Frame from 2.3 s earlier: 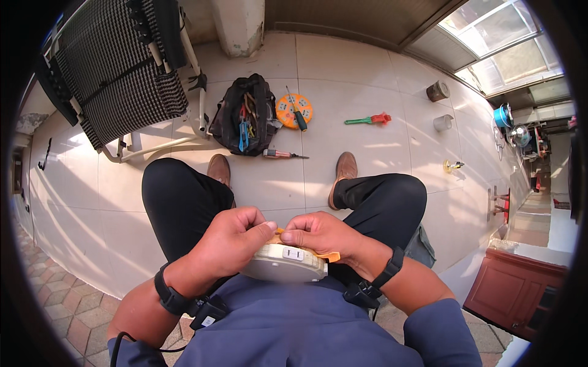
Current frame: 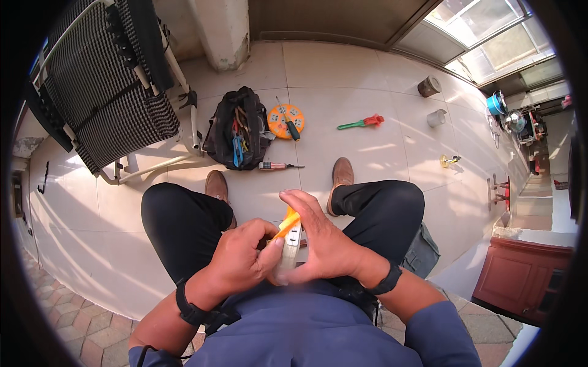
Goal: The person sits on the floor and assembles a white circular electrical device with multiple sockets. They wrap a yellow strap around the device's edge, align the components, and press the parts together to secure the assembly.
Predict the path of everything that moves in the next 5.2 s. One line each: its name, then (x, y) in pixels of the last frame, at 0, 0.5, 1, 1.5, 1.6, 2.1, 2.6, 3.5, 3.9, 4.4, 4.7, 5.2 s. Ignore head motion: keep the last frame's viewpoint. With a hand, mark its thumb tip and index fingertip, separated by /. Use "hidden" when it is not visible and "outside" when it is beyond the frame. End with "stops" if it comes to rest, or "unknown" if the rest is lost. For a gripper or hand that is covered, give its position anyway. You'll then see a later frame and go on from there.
white round multi-socket power strip: (288, 250) (289, 238) (277, 240) (278, 244) (278, 244) (272, 235) (273, 194) (271, 172) (266, 174) (267, 175) (274, 177) (277, 181)
yellow flexible strap-like cover: (288, 223) (281, 210) (266, 217) (263, 223) (265, 223) (260, 223) (266, 192) (263, 174) (259, 174) (262, 176) (272, 182) (277, 193)
left hand: (279, 242)/(273, 239) (280, 225)/(268, 229) (267, 227)/(255, 232) (263, 231)/(254, 235) (266, 233)/(255, 235) (274, 242)/(258, 240) (277, 216)/(267, 216) (281, 198)/(267, 197) (273, 195)/(267, 195) (274, 196)/(263, 193) (266, 189)/(264, 166) (265, 197)/(270, 181)
right hand: (282, 277)/(286, 192) (282, 255)/(273, 191) (274, 255)/(258, 204) (279, 260)/(258, 208) (278, 260)/(258, 207) (271, 256)/(250, 202) (285, 220)/(251, 171) (287, 195)/(258, 155) (289, 197)/(256, 157) (278, 197)/(258, 159) (283, 200)/(265, 159) (283, 201)/(264, 155)

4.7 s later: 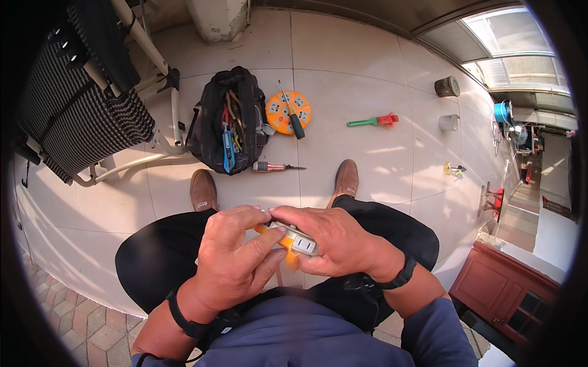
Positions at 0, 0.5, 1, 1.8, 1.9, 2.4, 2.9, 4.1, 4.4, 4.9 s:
white round multi-socket power strip: (287, 236) (289, 236) (291, 252) (294, 245) (295, 244) (293, 240) (294, 246) (293, 243) (289, 238) (284, 213)
yellow flexible strap-like cover: (284, 243) (289, 254) (284, 267) (287, 260) (288, 260) (285, 257) (287, 261) (288, 266) (284, 259) (280, 249)
left hand: (276, 251)/(276, 230) (272, 252)/(282, 243) (271, 257)/(278, 251) (275, 254)/(291, 239) (276, 253)/(294, 235) (270, 249)/(285, 236) (271, 256)/(282, 246) (289, 253)/(282, 243) (286, 244)/(271, 238) (278, 237)/(273, 242)
right hand: (296, 258)/(274, 208) (294, 257)/(273, 204) (286, 268)/(263, 216) (292, 263)/(275, 204) (295, 259)/(278, 199) (295, 254)/(279, 194) (296, 261)/(274, 201) (294, 258)/(274, 199) (293, 253)/(275, 196) (293, 242)/(270, 202)

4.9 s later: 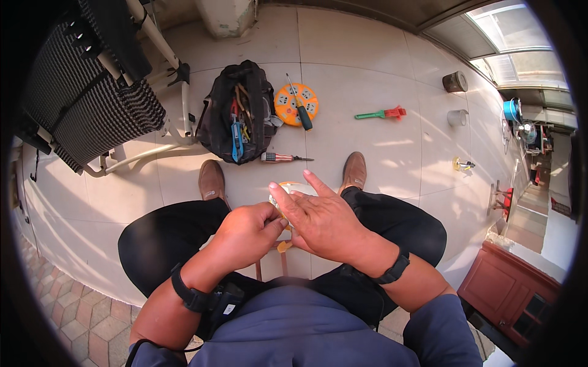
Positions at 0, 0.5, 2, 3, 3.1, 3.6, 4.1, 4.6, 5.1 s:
white round multi-socket power strip: (288, 197) (282, 207) (285, 213) (288, 209) (288, 211) (288, 217) (286, 194) (285, 206) (285, 212)
yellow flexible strap-like cover: (284, 233) (275, 215) (271, 213) (271, 206) (270, 207) (276, 222) (277, 205) (269, 206) (278, 214)
left hand: (282, 221)/(278, 227) (273, 220)/(268, 221) (278, 224)/(269, 235) (285, 217)/(280, 227) (284, 221)/(278, 232) (282, 232)/(272, 245) (288, 204)/(282, 217) (285, 217)/(282, 228) (291, 230)/(274, 246)
right hand: (297, 227)/(274, 184) (290, 227)/(276, 180) (292, 229)/(285, 190) (297, 227)/(293, 186) (297, 230)/(293, 187) (300, 230)/(294, 191) (298, 217)/(290, 189) (295, 228)/(289, 192) (305, 223)/(294, 191)

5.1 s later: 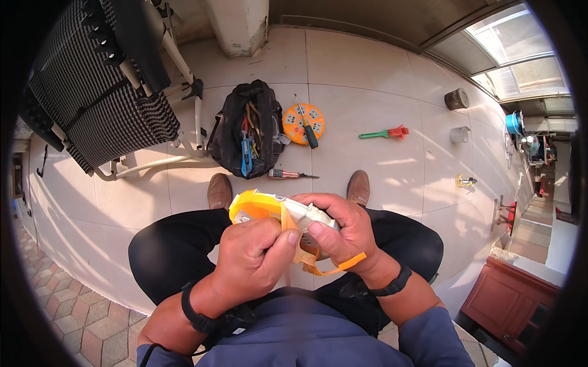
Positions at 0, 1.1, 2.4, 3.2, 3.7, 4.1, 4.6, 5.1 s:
white round multi-socket power strip: (289, 218) (283, 197) (290, 228) (293, 233) (289, 221) (286, 207) (291, 208) (293, 228)
yellow flexible strap-like cover: (283, 220) (275, 198) (281, 233) (284, 242) (282, 236) (277, 207) (277, 202) (279, 226)
left hand: (295, 235)/(278, 249) (299, 211)/(289, 221) (295, 247)/(293, 251) (296, 259)/(291, 257) (298, 254)/(292, 254) (302, 234)/(282, 236) (298, 223)/(291, 225) (299, 247)/(281, 258)
right hand: (308, 229)/(298, 200) (298, 218)/(295, 193) (305, 228)/(299, 209) (309, 231)/(303, 219) (303, 236)/(300, 201) (297, 228)/(294, 196) (300, 225)/(297, 197) (304, 245)/(298, 216)

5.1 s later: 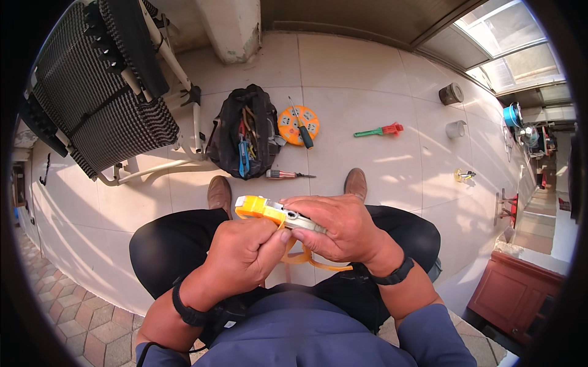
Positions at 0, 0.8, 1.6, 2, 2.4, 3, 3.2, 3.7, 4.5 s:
white round multi-socket power strip: (283, 217) (281, 213) (282, 200) (280, 200) (281, 202) (285, 209) (285, 215) (285, 227) (290, 207)
yellow flexible strap-like cover: (269, 215) (267, 207) (273, 196) (272, 197) (272, 198) (273, 204) (272, 208) (271, 221) (278, 206)
left hand: (288, 234)/(272, 246) (290, 242)/(270, 250) (291, 212)/(280, 219) (286, 215)/(280, 222) (293, 224)/(283, 225) (287, 219)/(283, 227) (286, 224)/(284, 231) (282, 239)/(278, 249) (290, 225)/(279, 222)
right hand: (294, 234)/(288, 206) (296, 233)/(281, 198) (290, 224)/(291, 200) (289, 225)/(294, 206) (290, 227)/(293, 208) (290, 227)/(293, 208) (291, 231)/(292, 212) (292, 239)/(288, 219) (290, 205)/(291, 192)

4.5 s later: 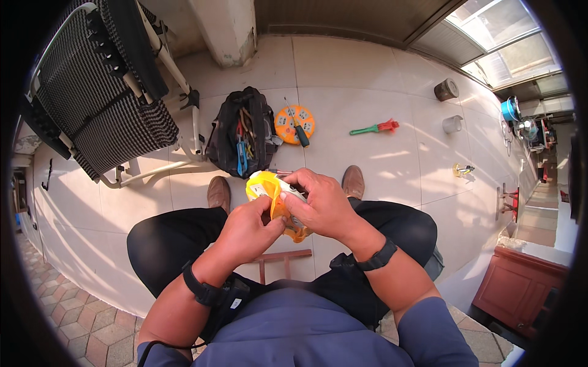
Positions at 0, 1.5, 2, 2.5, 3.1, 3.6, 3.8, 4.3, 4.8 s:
white round multi-socket power strip: (285, 200) (258, 259) (260, 257) (261, 232) (256, 231) (283, 197) (278, 202) (253, 230) (250, 232)
yellow flexible strap-like cover: (273, 199) (241, 256) (243, 254) (247, 230) (244, 224) (272, 198) (269, 200) (239, 234) (235, 241)
left hand: (285, 218)/(275, 215) (257, 267)/(252, 280) (256, 266)/(251, 278) (260, 246)/(258, 246) (254, 238)/(263, 233) (272, 191)/(283, 187) (280, 197)/(288, 196) (240, 235)/(250, 243) (224, 238)/(236, 247)
right hand: (284, 197)/(286, 185) (255, 245)/(254, 239) (258, 244)/(255, 237) (260, 236)/(261, 216) (258, 210)/(268, 193) (299, 183)/(294, 180) (300, 182)/(289, 184) (271, 194)/(270, 195) (267, 193)/(267, 197)

